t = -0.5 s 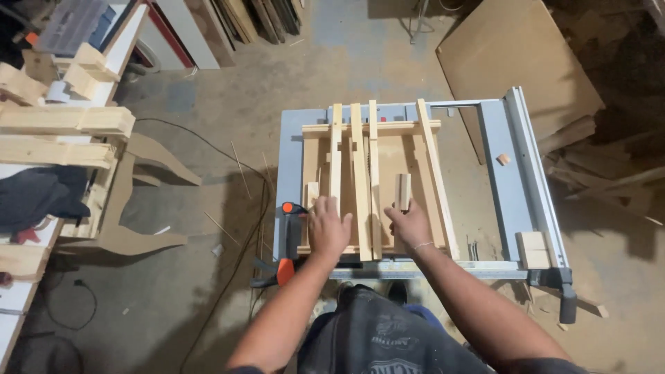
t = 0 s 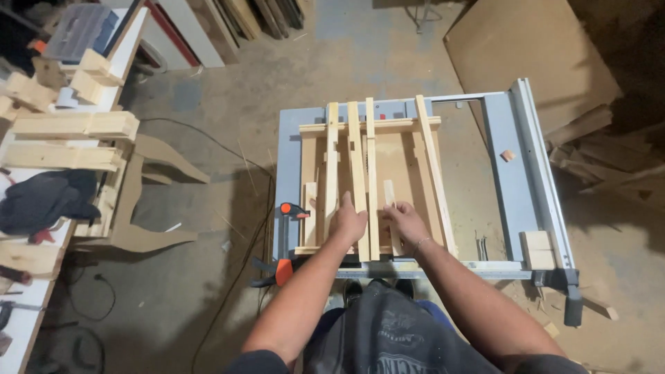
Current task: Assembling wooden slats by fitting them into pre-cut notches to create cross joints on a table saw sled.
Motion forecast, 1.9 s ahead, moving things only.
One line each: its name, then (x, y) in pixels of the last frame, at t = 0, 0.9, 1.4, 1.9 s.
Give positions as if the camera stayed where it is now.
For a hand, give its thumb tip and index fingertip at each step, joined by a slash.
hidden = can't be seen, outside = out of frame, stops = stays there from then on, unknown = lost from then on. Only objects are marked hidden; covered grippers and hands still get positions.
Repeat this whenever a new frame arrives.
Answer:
bundle of notched wooden slats: (355, 180) (349, 178) (349, 179) (467, 175)
short wooden strip: (390, 198) (365, 191) (397, 211) (554, 274)
left hand: (369, 212)/(349, 191) (346, 213)/(340, 194) (365, 197)/(335, 178) (490, 196)/(450, 174)
right hand: (384, 207)/(389, 210) (353, 208)/(359, 194) (386, 223)/(394, 221) (526, 282)/(536, 281)

